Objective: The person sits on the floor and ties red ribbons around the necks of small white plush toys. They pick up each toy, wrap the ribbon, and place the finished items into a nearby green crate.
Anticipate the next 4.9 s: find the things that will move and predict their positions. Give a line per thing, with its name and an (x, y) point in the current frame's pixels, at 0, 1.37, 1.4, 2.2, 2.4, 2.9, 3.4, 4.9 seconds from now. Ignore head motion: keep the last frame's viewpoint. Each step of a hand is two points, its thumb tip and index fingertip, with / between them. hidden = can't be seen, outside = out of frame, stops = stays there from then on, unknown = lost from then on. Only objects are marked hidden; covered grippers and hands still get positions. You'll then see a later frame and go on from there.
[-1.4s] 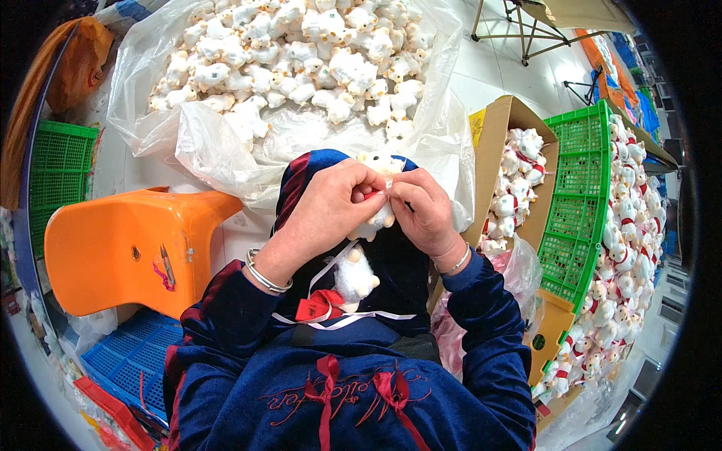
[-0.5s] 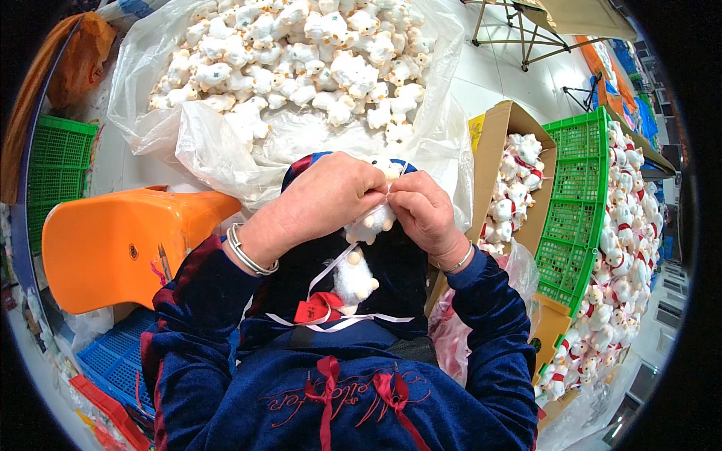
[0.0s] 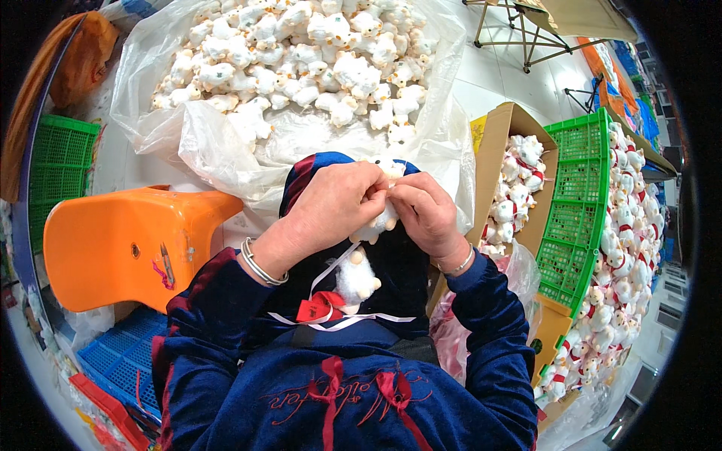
thin pale pink ribbon: (389, 191) (396, 209) (399, 210) (397, 197) (407, 209) (396, 190) (398, 197) (379, 206)
left hand: (380, 195)/(375, 189) (377, 186)/(367, 187) (378, 186)/(367, 187) (382, 182)/(371, 185) (381, 182)/(371, 185) (384, 183)/(372, 187) (384, 187)/(371, 189) (366, 191)/(357, 202)
right hand: (392, 198)/(393, 191) (397, 241)/(410, 239) (408, 234)/(420, 235) (405, 193)/(400, 198) (409, 188)/(400, 195) (402, 200)/(405, 195) (404, 207)/(404, 202) (396, 192)/(391, 207)

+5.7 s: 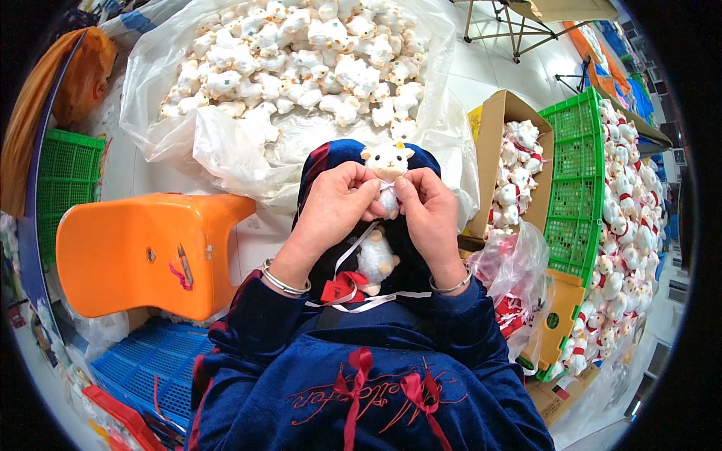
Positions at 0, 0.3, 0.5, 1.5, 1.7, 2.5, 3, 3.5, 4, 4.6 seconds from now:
thin pale pink ribbon: (387, 186) (383, 191) (386, 190) (381, 177) (384, 160) (393, 187) (390, 191) (394, 196) (396, 194) (385, 200)
left hand: (376, 182)/(377, 186) (369, 176)/(374, 190) (375, 180)/(376, 192) (362, 179)/(361, 188) (357, 174)/(356, 174) (380, 181)/(368, 183) (387, 191)/(370, 189) (378, 190)/(376, 189) (383, 205)/(372, 188) (361, 185)/(368, 187)
right hand: (399, 180)/(398, 187) (398, 183)/(399, 189) (396, 182)/(398, 189) (413, 180)/(403, 196) (407, 184)/(406, 185) (411, 176)/(400, 189) (397, 187)/(398, 196) (411, 186)/(407, 194) (387, 215)/(402, 182) (381, 220)/(397, 192)

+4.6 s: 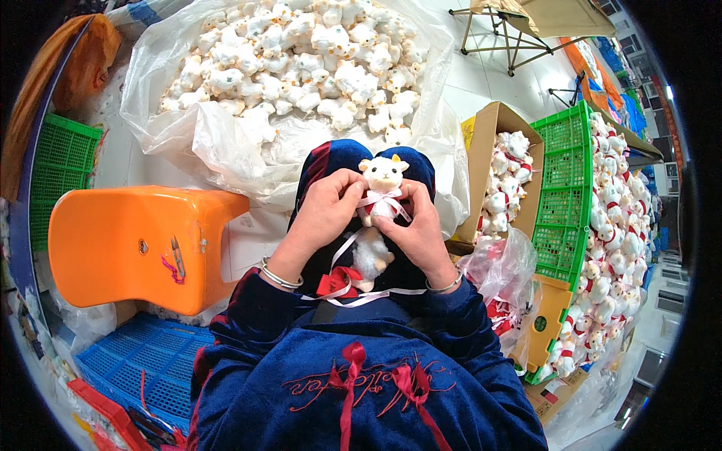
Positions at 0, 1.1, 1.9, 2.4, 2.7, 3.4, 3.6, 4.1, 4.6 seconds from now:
left hand: (359, 184)/(365, 187) (374, 201)/(366, 200) (375, 198)/(370, 200) (373, 194)/(371, 198) (367, 192)/(367, 195) (370, 191)/(367, 193) (370, 199)/(363, 200) (372, 212)/(363, 204) (367, 199)/(363, 195)
right hand: (377, 218)/(393, 192) (393, 203)/(395, 198) (396, 202)/(402, 192) (398, 201)/(405, 201) (409, 194)/(404, 196) (398, 194)/(396, 201) (397, 197)/(395, 202) (388, 224)/(396, 201) (371, 207)/(388, 184)

